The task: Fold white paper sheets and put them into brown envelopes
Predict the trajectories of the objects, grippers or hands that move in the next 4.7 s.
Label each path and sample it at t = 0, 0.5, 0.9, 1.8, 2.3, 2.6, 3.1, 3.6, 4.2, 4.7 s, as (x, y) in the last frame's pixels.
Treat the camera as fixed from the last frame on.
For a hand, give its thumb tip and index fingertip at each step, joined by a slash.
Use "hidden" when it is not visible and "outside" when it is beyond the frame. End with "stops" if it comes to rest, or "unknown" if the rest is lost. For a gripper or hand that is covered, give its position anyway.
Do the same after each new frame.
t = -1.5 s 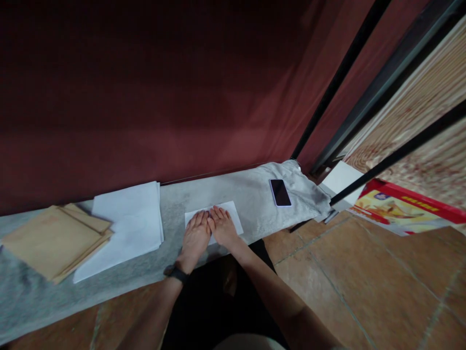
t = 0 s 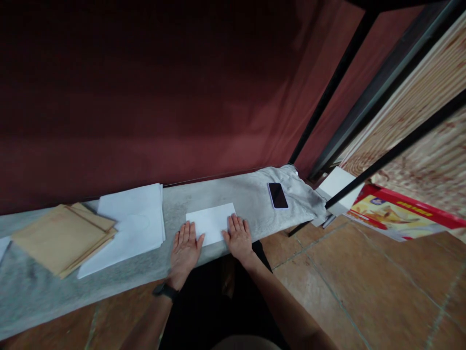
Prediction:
left hand: (201, 237)/(192, 224) (214, 249)/(209, 233) (208, 241)/(206, 228) (210, 225)/(209, 212) (210, 225)/(208, 213) (203, 233)/(196, 221) (199, 240)/(191, 228) (202, 243)/(193, 232) (219, 222)/(212, 212) (207, 224)/(204, 213)
right hand: (224, 232)/(229, 218) (226, 232)/(233, 218) (221, 228)/(222, 216) (226, 214)/(230, 203) (221, 230)/(223, 218) (222, 229)/(225, 217) (222, 229)/(225, 217) (222, 230)/(225, 217) (222, 230)/(225, 217) (218, 223)/(219, 214)

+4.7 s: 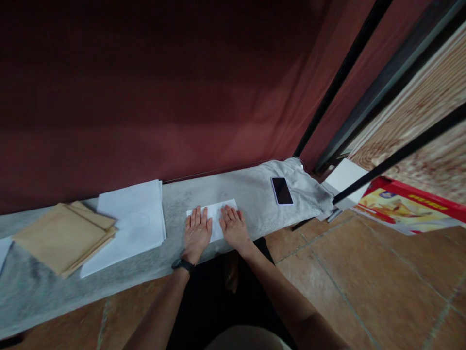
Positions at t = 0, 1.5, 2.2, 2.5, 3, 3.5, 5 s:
folded white paper sheet: (213, 221) (213, 221) (213, 214) (216, 183) (217, 227) (216, 227) (219, 224)
left hand: (209, 221)/(205, 209) (210, 246)/(203, 230) (210, 242)/(202, 228) (198, 233)/(192, 222) (207, 236)/(207, 223) (217, 228)/(217, 216) (196, 253)/(210, 233)
right hand: (220, 221)/(221, 211) (238, 223)/(240, 218) (234, 212)/(231, 214) (229, 206)/(224, 201) (230, 249)/(221, 242) (233, 250)/(226, 235) (216, 227)/(212, 219)

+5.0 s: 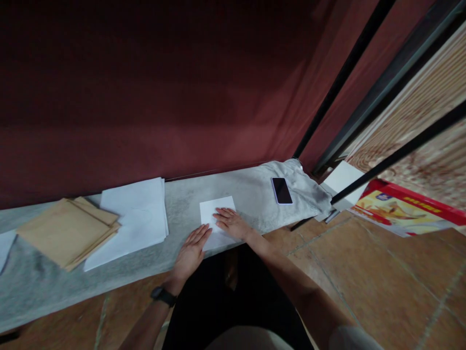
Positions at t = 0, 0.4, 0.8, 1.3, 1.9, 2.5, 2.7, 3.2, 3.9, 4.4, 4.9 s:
folded white paper sheet: (220, 222) (220, 221) (219, 215) (218, 211) stops
left hand: (198, 250)/(212, 231) (199, 243)/(211, 231) (203, 233)/(207, 228) (203, 224)/(203, 222) (203, 219)/(202, 215) (218, 221)/(218, 209) (218, 222)/(212, 210) (227, 216)/(224, 205) (210, 219)/(206, 206) (211, 218)/(205, 206) (215, 218)/(205, 205)
right hand: (218, 225)/(213, 217) (243, 219)/(231, 215) (241, 223)/(233, 219) (236, 217)/(235, 217) (235, 215)/(236, 214) (220, 219)/(220, 209) (223, 219)/(226, 207) (231, 219)/(231, 206) (217, 215)/(217, 205) (228, 210)/(231, 200) (227, 210)/(231, 199)

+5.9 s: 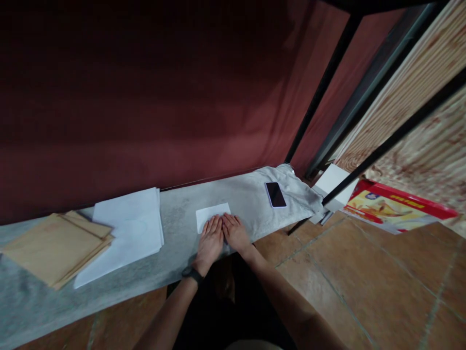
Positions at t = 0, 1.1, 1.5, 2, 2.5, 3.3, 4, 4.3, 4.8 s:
left hand: (219, 232)/(221, 220) (206, 228)/(212, 221) (210, 229)/(211, 228) (197, 225)/(198, 224) (196, 225)/(194, 220) (207, 229)/(201, 216) (210, 227)/(203, 215) (225, 222)/(225, 211) (214, 217)/(212, 206)
right hand: (224, 226)/(222, 217) (222, 222)/(214, 217) (218, 218)/(214, 222) (230, 213)/(230, 214) (212, 230)/(213, 217) (211, 224)/(210, 213) (223, 237)/(220, 223) stops

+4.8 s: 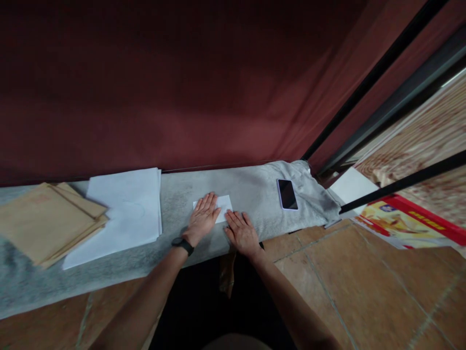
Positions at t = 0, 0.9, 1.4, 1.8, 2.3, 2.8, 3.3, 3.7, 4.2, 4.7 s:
left hand: (218, 210)/(216, 197) (214, 233)/(213, 217) (219, 240)/(215, 223) (220, 241)/(219, 222) (219, 240)/(219, 222) (210, 238)/(199, 219) (208, 236)/(199, 219) (224, 225)/(224, 212) (207, 221)/(203, 206) (207, 221)/(203, 206)
right hand: (226, 230)/(225, 215) (226, 229)/(225, 215) (211, 223)/(205, 215) (219, 208)/(219, 196) (223, 227)/(224, 212) (223, 225)/(227, 210) (223, 225)/(227, 210) (225, 225)/(225, 211) (223, 223)/(226, 210) (215, 215)/(216, 202)

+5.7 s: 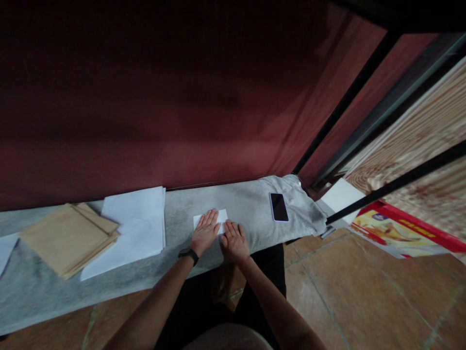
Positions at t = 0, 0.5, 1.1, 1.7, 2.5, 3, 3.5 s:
folded white paper sheet: (210, 223) (210, 224) (212, 224) (211, 223) (211, 223) (213, 225) (203, 231)
left hand: (218, 226)/(218, 214) (225, 227)/(227, 216) (205, 233)/(200, 221) (205, 249)/(206, 236) (208, 241)/(207, 230) (214, 236)/(212, 224) (205, 230)/(208, 228)
right hand: (221, 237)/(224, 225) (222, 238)/(223, 226) (223, 238)/(224, 225) (204, 235)/(203, 225) (227, 224)/(227, 217) (220, 219)/(218, 224) unknown

